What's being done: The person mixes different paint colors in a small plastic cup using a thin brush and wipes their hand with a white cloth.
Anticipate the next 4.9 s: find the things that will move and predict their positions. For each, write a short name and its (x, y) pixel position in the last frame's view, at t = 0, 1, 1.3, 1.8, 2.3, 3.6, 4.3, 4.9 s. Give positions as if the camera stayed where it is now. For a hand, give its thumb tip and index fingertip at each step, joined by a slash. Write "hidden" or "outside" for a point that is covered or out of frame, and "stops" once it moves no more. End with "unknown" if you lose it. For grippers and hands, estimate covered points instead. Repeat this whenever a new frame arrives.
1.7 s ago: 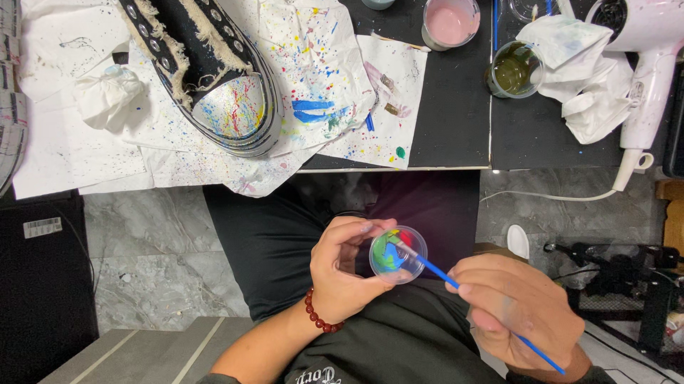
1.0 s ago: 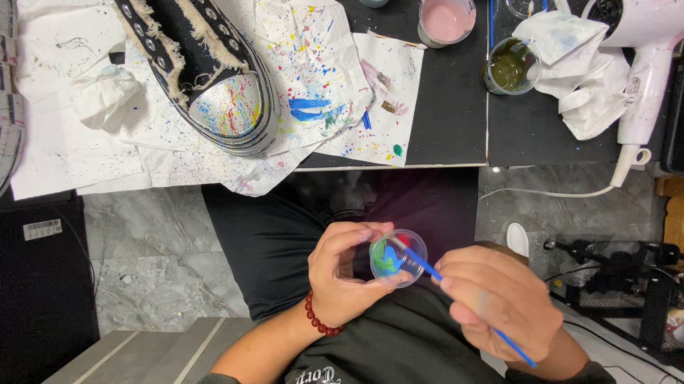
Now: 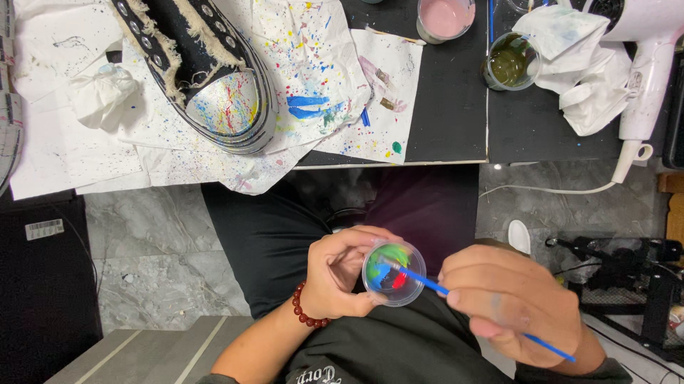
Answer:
small clear plastic cup with green, blue and red paint: (393, 273) (395, 282) (398, 278) (400, 267) (405, 265) (400, 267) (416, 168) (406, 107)
thin blue paintbrush: (478, 309) (458, 328) (465, 321) (452, 329) (482, 317) (477, 325) (519, 134) (508, 78)
left hand: (383, 302)/(380, 243) (368, 298)/(399, 242) (379, 302)/(396, 244) (400, 291)/(377, 248) (417, 281)/(375, 259) (401, 293)/(379, 244) (407, 201)/(396, 135) (386, 139)/(397, 78)
right hand: (471, 331)/(457, 292) (488, 375)/(463, 323) (469, 365)/(465, 311) (463, 383)/(456, 325) (460, 332)/(461, 290) (461, 348)/(461, 312) (492, 139)/(484, 131) (474, 89)/(466, 74)

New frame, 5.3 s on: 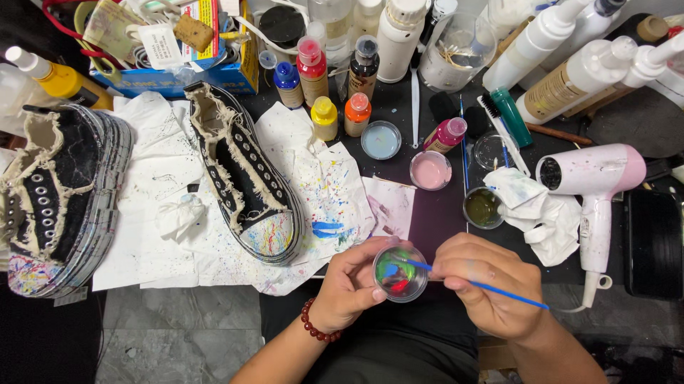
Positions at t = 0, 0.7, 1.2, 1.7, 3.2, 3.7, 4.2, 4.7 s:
small clear plastic cup with green, blue and red paint: (400, 273) (401, 323) (404, 333) (406, 333) (405, 332) (405, 332) (405, 335) (403, 330)
thin blue paintbrush: (468, 282) (476, 353) outside (487, 370) outside outside outside (471, 368)
left hand: (381, 294)/(396, 244) (380, 345)/(394, 291) (396, 356)/(385, 307) (398, 356)/(384, 310) (399, 353)/(387, 310) (398, 354)/(389, 310) (394, 359)/(390, 309) (395, 351)/(385, 308)
right hand: (445, 281)/(442, 268) (441, 346)/(451, 329) (446, 377)/(452, 353) (458, 360)/(464, 341) outside/(436, 370) outside/(450, 361) (455, 383)/(448, 369) (458, 353)/(450, 344)

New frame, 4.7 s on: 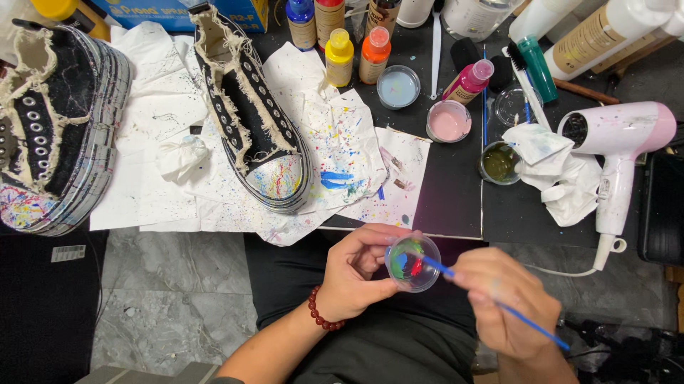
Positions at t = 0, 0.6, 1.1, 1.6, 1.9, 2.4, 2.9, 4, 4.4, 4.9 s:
small clear plastic cup with green, blue and red paint: (413, 263) (415, 260) (417, 267) (421, 260) (438, 214) (457, 183) (450, 182) stops
thin blue paintbrush: (484, 295) (476, 315) (495, 316) (517, 309) (556, 244) (567, 240) (437, 269) (328, 238) (327, 245) (328, 238)
left hand: (403, 285)/(395, 242) (401, 285)/(408, 232) (401, 289)/(412, 236) (420, 281)/(411, 231) (435, 238)/(419, 183) (450, 208)/(452, 149) (420, 256)/(416, 231) (329, 269)/(315, 263) (317, 252)/(302, 219) (309, 260)/(299, 250)
right hand: (471, 283)/(464, 272) (458, 302)/(455, 290) (472, 303)/(473, 292) (495, 302)/(490, 283) (583, 245)/(551, 243) (583, 255)/(569, 238) (425, 275)/(437, 256) (332, 246)/(327, 246) (332, 255)/(326, 253) (326, 239)/(325, 245)

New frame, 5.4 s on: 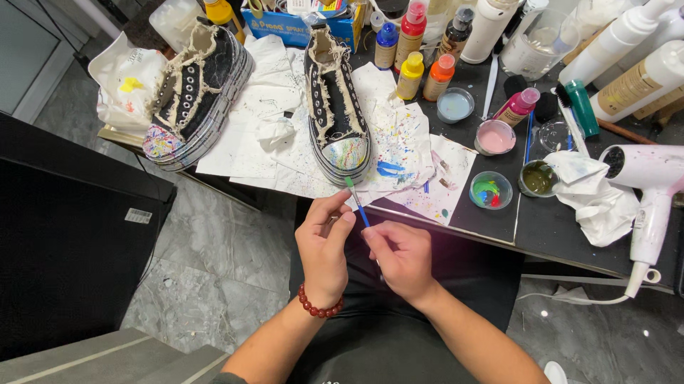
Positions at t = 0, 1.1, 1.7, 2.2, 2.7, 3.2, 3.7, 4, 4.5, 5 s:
thin blue paintbrush: (368, 228) (340, 224) (364, 222) (392, 213) (383, 207) (390, 228) (388, 226) (393, 232) (379, 223) (353, 220)
left hand: (351, 216)/(350, 194) (320, 211)/(322, 190) (351, 222)/(352, 196) (376, 214)/(378, 183) (386, 230)/(387, 214) (383, 235)/(375, 201) (400, 255)/(394, 241) (394, 238)/(380, 201) (376, 233)/(359, 194) (345, 242)/(331, 216)
right hand: (369, 232)/(367, 236) (337, 224)/(340, 229) (365, 225)/(364, 229) (392, 215)/(388, 223) (382, 209)/(384, 210) (389, 229)/(391, 231) (384, 228)/(388, 226) (393, 234)/(393, 237) (377, 222)/(380, 224) (350, 217)/(353, 222)

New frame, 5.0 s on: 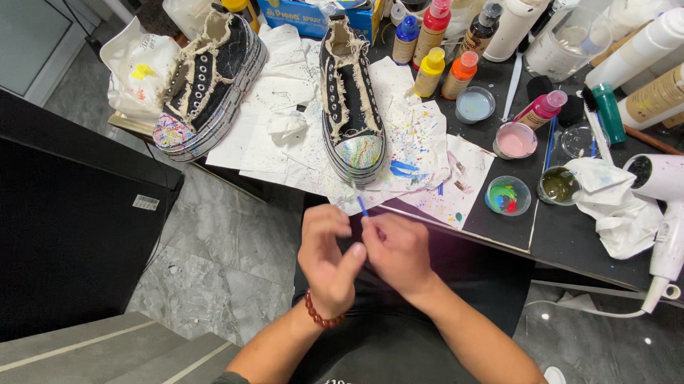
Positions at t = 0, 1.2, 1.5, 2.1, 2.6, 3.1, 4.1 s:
thin blue paintbrush: (368, 222) (405, 219) (415, 216) (413, 223) (369, 233) (361, 232) (376, 230)
left hand: (360, 245)/(347, 217) (391, 227)/(389, 189) (403, 231)/(400, 198) (404, 235)/(396, 196) (354, 238)/(351, 202) (346, 237)/(349, 200) (311, 215)/(315, 200)
right hand: (365, 219)/(368, 224) (400, 218)/(406, 222) (410, 211)/(415, 211) (408, 222)/(414, 225) (365, 232)/(370, 230) (355, 235)/(364, 242) (368, 223)/(370, 237)

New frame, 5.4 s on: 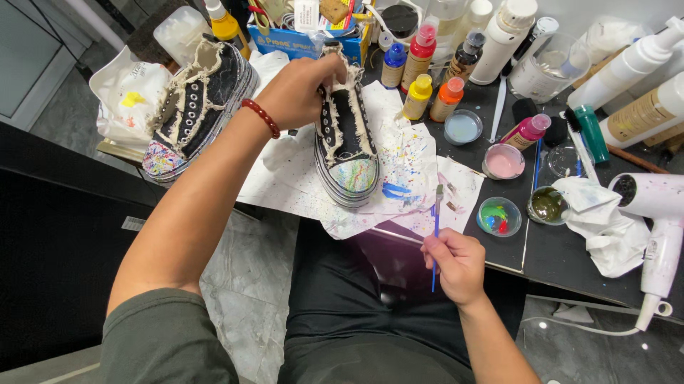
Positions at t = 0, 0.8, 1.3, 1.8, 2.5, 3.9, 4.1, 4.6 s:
thin blue paintbrush: (436, 237) (404, 209) (357, 182) (369, 183) (453, 245) (555, 291) (545, 296) (590, 267)
black frayed sneaker with paint-splattered toe: (345, 126) (333, 86) (315, 30) (314, 39) (321, 101) (337, 112) stops
left hand: (323, 95)/(340, 82) (290, 42)/(301, 38) (246, 8)/outside (247, 8)/outside (287, 81)/(302, 76) (441, 265)/(432, 263) (449, 276)/(435, 270) (402, 281)/(414, 257)
right hand: (429, 237)/(424, 251) (398, 214)/(390, 215) (348, 185)/(356, 180) (363, 185)/(369, 173) (444, 242)/(438, 247) (544, 298)/(559, 288) (550, 305)/(544, 289) (594, 273)/(575, 263)

